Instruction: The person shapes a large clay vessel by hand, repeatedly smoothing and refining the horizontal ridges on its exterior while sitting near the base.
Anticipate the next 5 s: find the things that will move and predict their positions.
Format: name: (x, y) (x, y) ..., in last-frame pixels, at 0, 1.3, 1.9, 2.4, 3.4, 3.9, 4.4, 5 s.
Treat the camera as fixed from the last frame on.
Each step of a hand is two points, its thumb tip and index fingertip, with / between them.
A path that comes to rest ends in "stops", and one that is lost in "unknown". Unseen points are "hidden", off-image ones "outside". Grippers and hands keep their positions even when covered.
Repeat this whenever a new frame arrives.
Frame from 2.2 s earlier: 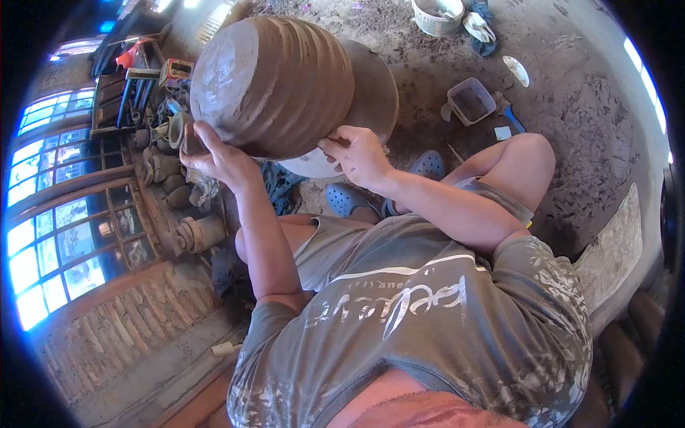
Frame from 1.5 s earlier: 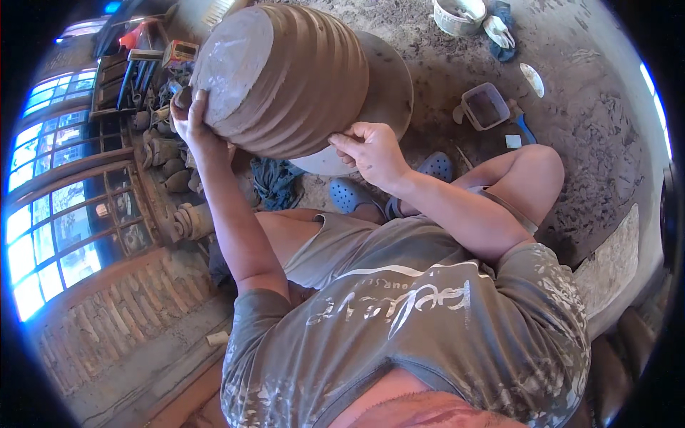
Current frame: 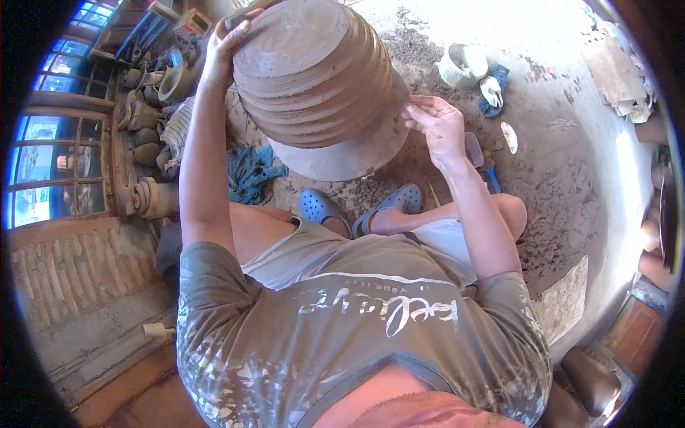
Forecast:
small piece of clay: (240, 19) (215, 37) (232, 26) (266, 72) (329, 163) hidden hidden hidden
left hand: (248, 25)/(252, 11) (247, 28)/(237, 30) (259, 24)/(246, 19) (263, 16)/(257, 11) (345, 161)/(342, 170) (351, 174)/(338, 164) (312, 174)/(308, 165) (322, 179)/(317, 168)
right hand: (411, 102)/(408, 102) (366, 146)/(370, 145) (345, 155)/(344, 150) (404, 99)/(404, 98) (363, 177)/(364, 170) (328, 146)/(320, 140) (348, 137)/(346, 138) (384, 100)/(387, 98)

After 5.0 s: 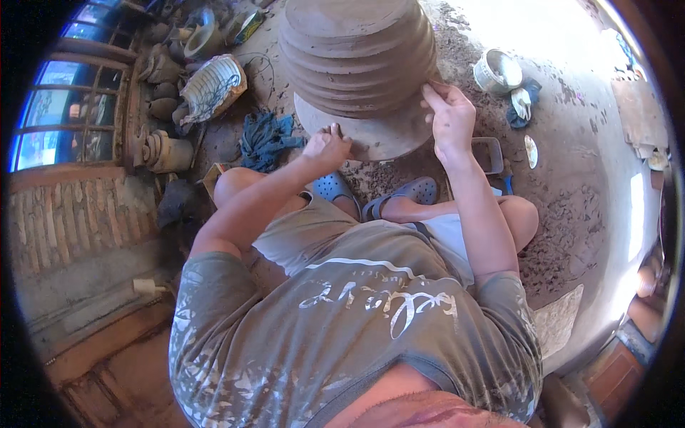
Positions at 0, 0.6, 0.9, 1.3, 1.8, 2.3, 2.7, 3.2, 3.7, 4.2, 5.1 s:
left hand: (343, 155)/(340, 144) (418, 168)/(408, 158) (407, 164)/(400, 155) (405, 166)/(403, 158) (388, 170)/(383, 166) (354, 161)/(349, 158) (322, 148)/(320, 144) (358, 162)/(356, 155) (419, 180)/(409, 169) (439, 163)/(439, 151) (411, 176)/(418, 136)
right hand: (424, 87)/(426, 86) (427, 79)/(432, 86) (376, 125)/(381, 129) (411, 127)/(414, 124) (387, 110)/(382, 104) (367, 109)/(361, 104) (404, 101)/(400, 96) (425, 70)/(428, 74) (428, 68)/(433, 74) (368, 138)/(376, 139) (462, 139)/(458, 131)

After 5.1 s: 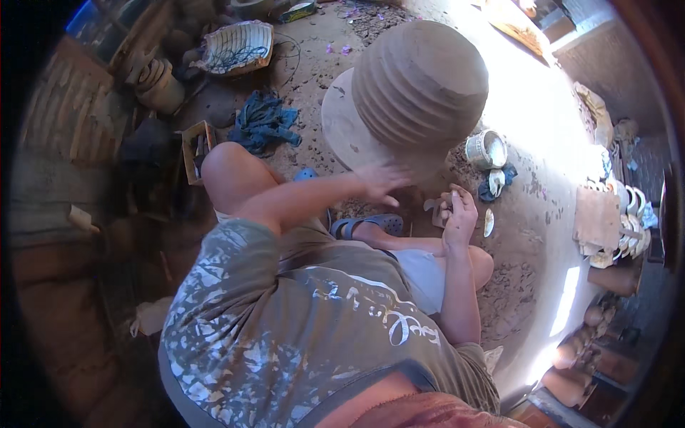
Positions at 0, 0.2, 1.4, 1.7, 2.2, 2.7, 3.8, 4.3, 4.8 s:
left hand: (392, 208)/(410, 177) (353, 175)/(369, 138) (344, 140)/(337, 108) (331, 164)/(339, 121) (313, 148)/(321, 103) (311, 148)/(319, 102) unknown
right hand: (454, 192)/(451, 185) (464, 196)/(462, 190) (446, 195)/(438, 193) (501, 260)/(490, 258) (458, 320)/(450, 330) (461, 324)/(456, 328) (456, 332)/(454, 336) (460, 331)/(454, 335) (445, 336)/(448, 342)

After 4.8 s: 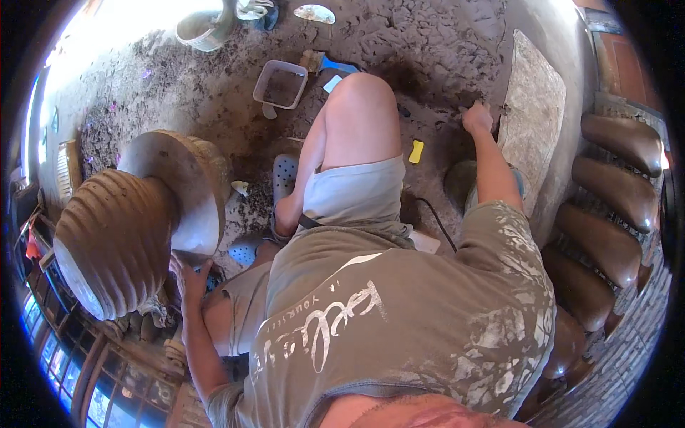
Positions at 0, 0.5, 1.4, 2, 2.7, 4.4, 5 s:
thick roll of clay: hidden hidden hidden (220, 223) hidden (180, 292) (192, 313)
right hand: (465, 108)/(477, 105) (465, 88)/(469, 99) (239, 229)/(226, 183) (223, 230)/(178, 186) (210, 282)/(162, 204) (181, 321)/(126, 239) (159, 304)/(122, 217)

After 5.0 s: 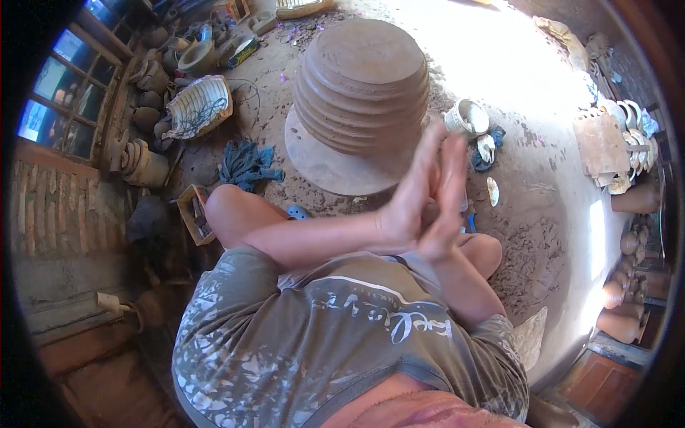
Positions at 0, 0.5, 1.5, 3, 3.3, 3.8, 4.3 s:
thick roll of clay: (430, 209) (415, 206) (387, 165) (317, 30) (325, 22) (306, 36) (302, 43)
left hand: (419, 188)/(447, 134) (412, 206)/(440, 138) (394, 168)/(391, 158) (344, 30)/(329, 4) (340, 32)/(322, 7) (324, 37)/(296, 30) (295, 44)/(292, 39)
right hand: (478, 192)/(469, 141) (449, 214)/(449, 132) (408, 185)/(414, 169) (392, 111)/(415, 120) (448, 92)/(451, 87) (399, 140)/(423, 95) (345, 157)/(366, 107)

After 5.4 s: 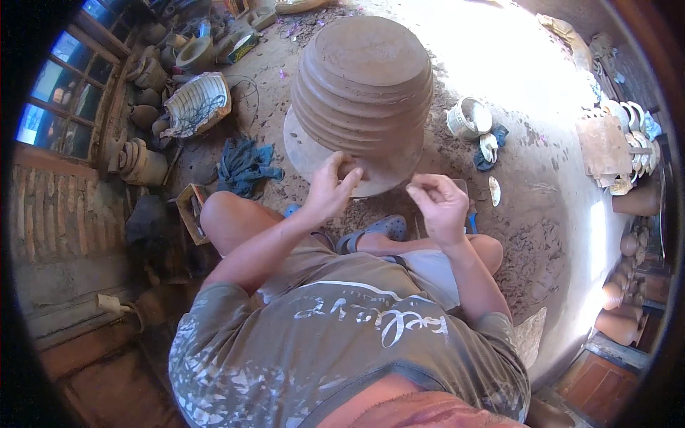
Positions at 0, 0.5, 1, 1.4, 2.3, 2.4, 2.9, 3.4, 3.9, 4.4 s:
left hand: (362, 177)/(359, 171) (381, 201)/(374, 172) (370, 196)/(365, 182) (324, 189)/(326, 173) (290, 157)/(302, 137) (290, 160)/(301, 136) (317, 189)/(309, 176) (370, 208)/(362, 193) (402, 188)/(405, 177) (386, 195)/(389, 180)
right hand: (411, 186)/(412, 178) (399, 148)/(403, 140) (360, 104)/(361, 102) (363, 110)/(366, 109) (407, 116)/(408, 109) (401, 116)/(400, 108) (395, 116)/(392, 109) (369, 110)/(372, 110) (298, 138)/(295, 134) (353, 111)/(350, 107)

